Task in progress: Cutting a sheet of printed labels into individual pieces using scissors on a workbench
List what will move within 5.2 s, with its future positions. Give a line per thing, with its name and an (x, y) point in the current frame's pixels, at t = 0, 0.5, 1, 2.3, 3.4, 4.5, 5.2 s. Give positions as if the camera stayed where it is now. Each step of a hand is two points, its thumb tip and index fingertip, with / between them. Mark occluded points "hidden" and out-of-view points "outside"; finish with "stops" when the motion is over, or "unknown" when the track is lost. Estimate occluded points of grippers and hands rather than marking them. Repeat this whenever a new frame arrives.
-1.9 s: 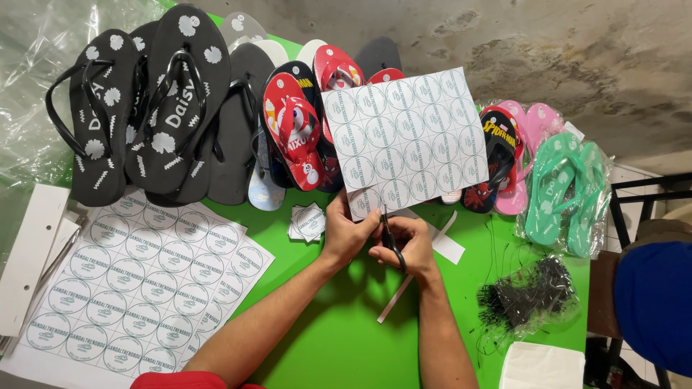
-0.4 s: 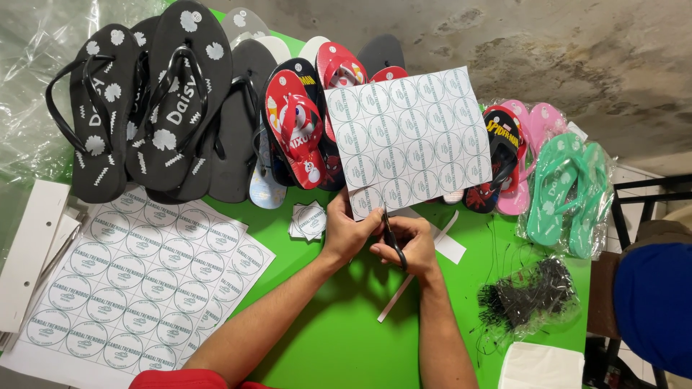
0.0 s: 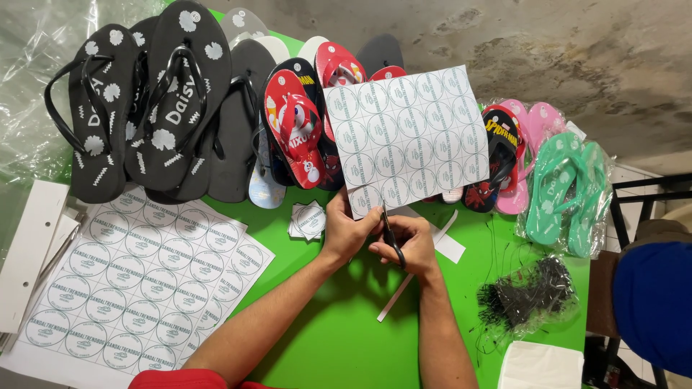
left hand: (378, 205)/(368, 197) (378, 206)/(369, 199) (379, 206)/(371, 199) (359, 187)/(365, 191) (357, 192)/(360, 206) stops
right hand: (368, 247)/(373, 234) (369, 247)/(373, 234) (370, 247)/(375, 234) (369, 247)/(373, 233) (372, 251)/(381, 216) stops

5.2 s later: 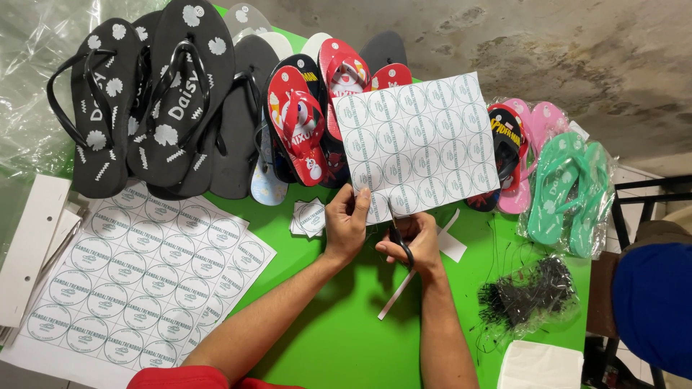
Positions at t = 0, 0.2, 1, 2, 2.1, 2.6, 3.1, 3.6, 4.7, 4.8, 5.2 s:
right hand: (377, 245)/(383, 217) (376, 244)/(383, 217) (376, 246)/(384, 223) (373, 240)/(384, 241) (374, 241)/(384, 239) (374, 243)/(384, 241) stops

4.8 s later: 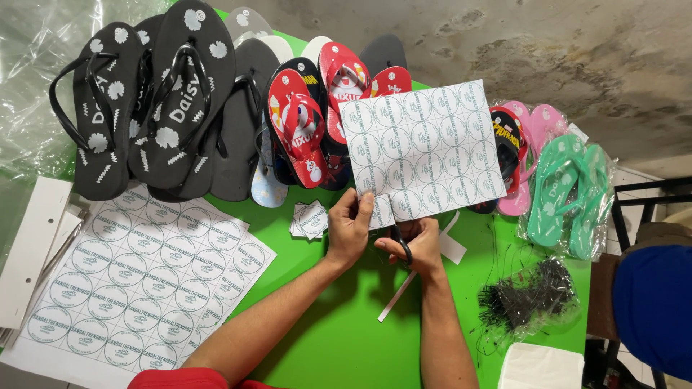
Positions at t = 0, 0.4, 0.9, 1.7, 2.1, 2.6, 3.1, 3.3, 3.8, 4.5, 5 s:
left hand: (366, 197)/(368, 211) (366, 195)/(368, 212) (363, 195)/(367, 208) (368, 221)/(369, 209) (375, 226)/(379, 212) (377, 223)/(370, 197) (385, 194)/(383, 200) (374, 192)/(375, 199) (374, 195)/(377, 202) (373, 201)/(375, 212) (374, 205)/(374, 217)
right hand: (374, 239)/(386, 244) (375, 240)/(388, 245) (373, 251)/(384, 248) (390, 247)/(390, 201) (389, 247)/(390, 201) (390, 251)/(387, 210) (384, 253)/(386, 218) (383, 259)/(380, 228) (398, 261)/(391, 241) (387, 251)/(384, 233) (384, 249)/(381, 229)

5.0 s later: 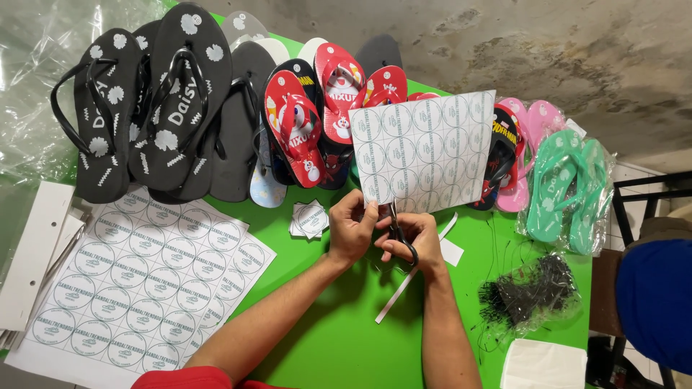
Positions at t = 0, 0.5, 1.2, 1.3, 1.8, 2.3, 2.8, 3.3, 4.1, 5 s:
left hand: (371, 203)/(371, 215) (373, 205)/(370, 216) (372, 206)/(367, 216) (371, 205)/(367, 217) (371, 205)/(368, 215) (373, 202)/(372, 204) (370, 188)/(368, 193) (368, 188)/(365, 192) (366, 189)/(364, 189) (368, 192)/(367, 187)

